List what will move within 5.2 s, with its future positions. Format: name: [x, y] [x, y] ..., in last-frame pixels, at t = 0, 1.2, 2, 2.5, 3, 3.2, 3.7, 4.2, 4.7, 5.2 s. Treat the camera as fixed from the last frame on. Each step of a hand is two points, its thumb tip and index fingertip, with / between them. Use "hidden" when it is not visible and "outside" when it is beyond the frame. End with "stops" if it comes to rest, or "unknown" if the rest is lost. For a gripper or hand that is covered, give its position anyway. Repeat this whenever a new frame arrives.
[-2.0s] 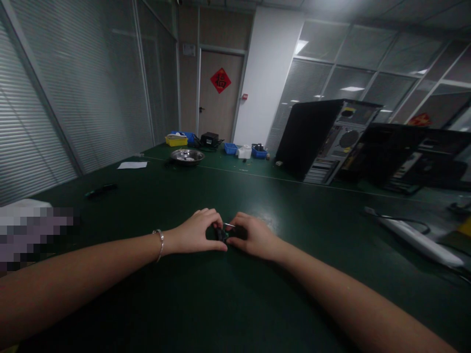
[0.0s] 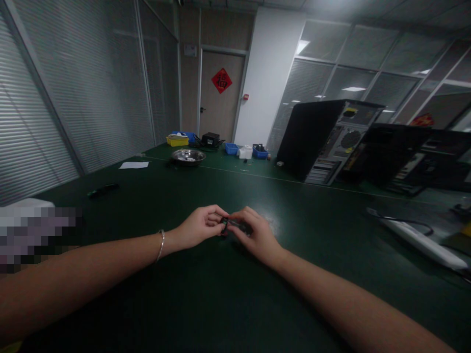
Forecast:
small black plastic housing: [224, 227] [223, 218] [228, 213] [228, 221] [225, 216] [227, 216] [230, 222] [230, 217] hidden hidden
small green circuit board: [229, 227] [226, 219] [231, 213] [231, 217] [227, 216] [229, 215] [233, 222] [232, 217] hidden hidden
left hand: [227, 229]/[230, 220] [228, 224]/[234, 218] [231, 217]/[236, 209] [228, 220]/[237, 210] [230, 223]/[234, 215] [229, 222]/[233, 211] [232, 227]/[234, 218] [228, 218]/[231, 216] [232, 225]/[241, 230] [236, 246]/[233, 229]
right hand: [233, 228]/[229, 222] [235, 222]/[232, 226] [240, 219]/[237, 226] [240, 220]/[234, 226] [242, 222]/[238, 224] [242, 223]/[237, 225] [241, 225]/[236, 228] [242, 222]/[237, 224] [242, 223]/[238, 223] [240, 238]/[235, 229]

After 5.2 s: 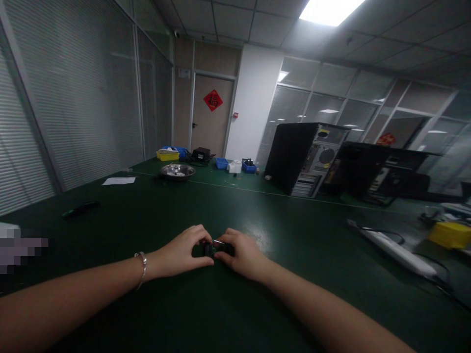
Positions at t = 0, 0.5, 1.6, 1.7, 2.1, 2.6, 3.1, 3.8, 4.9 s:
small black plastic housing: [207, 249] [211, 238] [210, 240] [209, 240] [209, 241] [209, 242] [206, 243] [207, 238] [203, 239]
small green circuit board: [219, 250] [224, 236] [218, 242] [218, 242] [216, 243] [215, 245] [208, 242] [209, 238] [205, 239]
left hand: [213, 265]/[212, 248] [212, 251]/[217, 232] [212, 246]/[217, 234] [212, 246]/[216, 234] [212, 248]/[216, 237] [211, 248]/[215, 237] [207, 249]/[212, 238] [206, 241]/[215, 234] [207, 246]/[216, 237]
right hand: [218, 257]/[214, 248] [220, 241]/[219, 233] [216, 249]/[216, 242] [217, 249]/[215, 241] [215, 250]/[215, 244] [214, 251]/[214, 245] [216, 244]/[213, 241] [216, 243]/[213, 242] [216, 243]/[213, 247]

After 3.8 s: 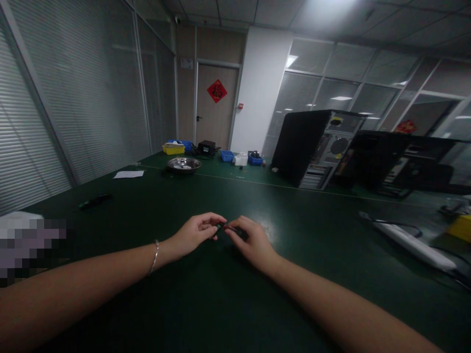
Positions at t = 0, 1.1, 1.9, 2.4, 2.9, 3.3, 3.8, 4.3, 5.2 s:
left hand: [219, 230]/[227, 223] [221, 234]/[228, 226] [221, 236]/[228, 229] [222, 237]/[229, 228] [223, 236]/[228, 228] [218, 226]/[229, 221] [223, 244]/[222, 230] [221, 236]/[226, 225] [222, 234]/[227, 230]

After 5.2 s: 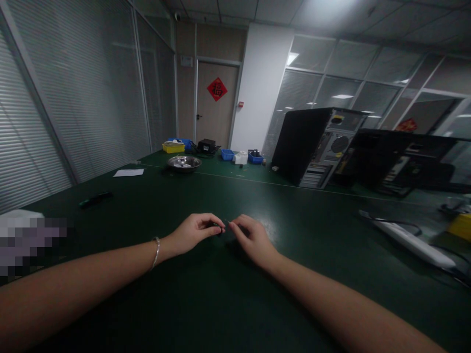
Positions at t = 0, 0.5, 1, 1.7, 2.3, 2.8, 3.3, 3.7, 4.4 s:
small black plastic housing: hidden hidden [213, 236] [219, 226] [220, 229] [221, 229] [220, 231] [219, 226] [217, 225]
small green circuit board: hidden hidden hidden [232, 228] [229, 230] [227, 231] [226, 229] [223, 226] [220, 224]
left hand: [221, 232]/[227, 228] [224, 243]/[231, 250] [226, 247]/[219, 235] [221, 239]/[224, 222] [222, 244]/[225, 225] [224, 234]/[227, 225] [223, 237]/[225, 227] [221, 228]/[225, 219] [219, 229]/[228, 222]
right hand: [232, 225]/[229, 232] [231, 226]/[229, 233] [229, 239]/[227, 231] [230, 234]/[230, 227] [228, 237]/[227, 228] [226, 237]/[224, 230] [228, 235]/[224, 224] [230, 231]/[226, 225] [229, 228]/[227, 232]

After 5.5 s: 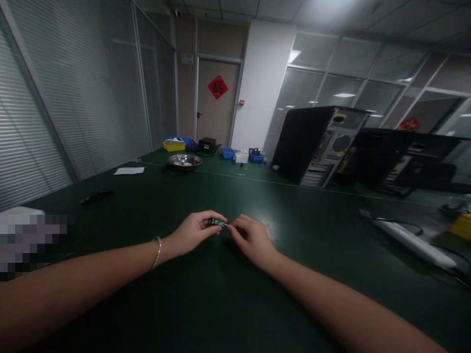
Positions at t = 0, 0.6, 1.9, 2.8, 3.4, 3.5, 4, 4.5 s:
left hand: [221, 230]/[228, 221] [221, 231]/[228, 224] [224, 233]/[229, 224] [223, 240]/[231, 222] [221, 229]/[227, 220] [221, 229]/[227, 221] [223, 228]/[228, 220] [225, 244]/[230, 249]

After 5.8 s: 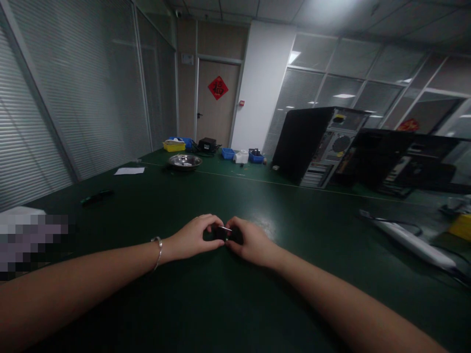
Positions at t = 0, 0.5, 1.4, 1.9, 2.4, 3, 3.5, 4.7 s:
small green circuit board: [230, 236] [229, 233] [230, 230] [230, 231] [227, 230] [224, 227] [221, 226] [221, 223]
left hand: [223, 244]/[226, 231] [221, 236]/[224, 221] [224, 242]/[228, 223] [223, 242]/[228, 225] [224, 235]/[227, 226] [220, 234]/[225, 224] [220, 235]/[225, 225] [219, 221]/[227, 221]
right hand: [230, 244]/[226, 231] [230, 242]/[228, 227] [229, 237]/[228, 222] [228, 238]/[227, 223] [225, 239]/[225, 224] [228, 233]/[227, 223] [228, 234]/[226, 225] [231, 227]/[228, 231]

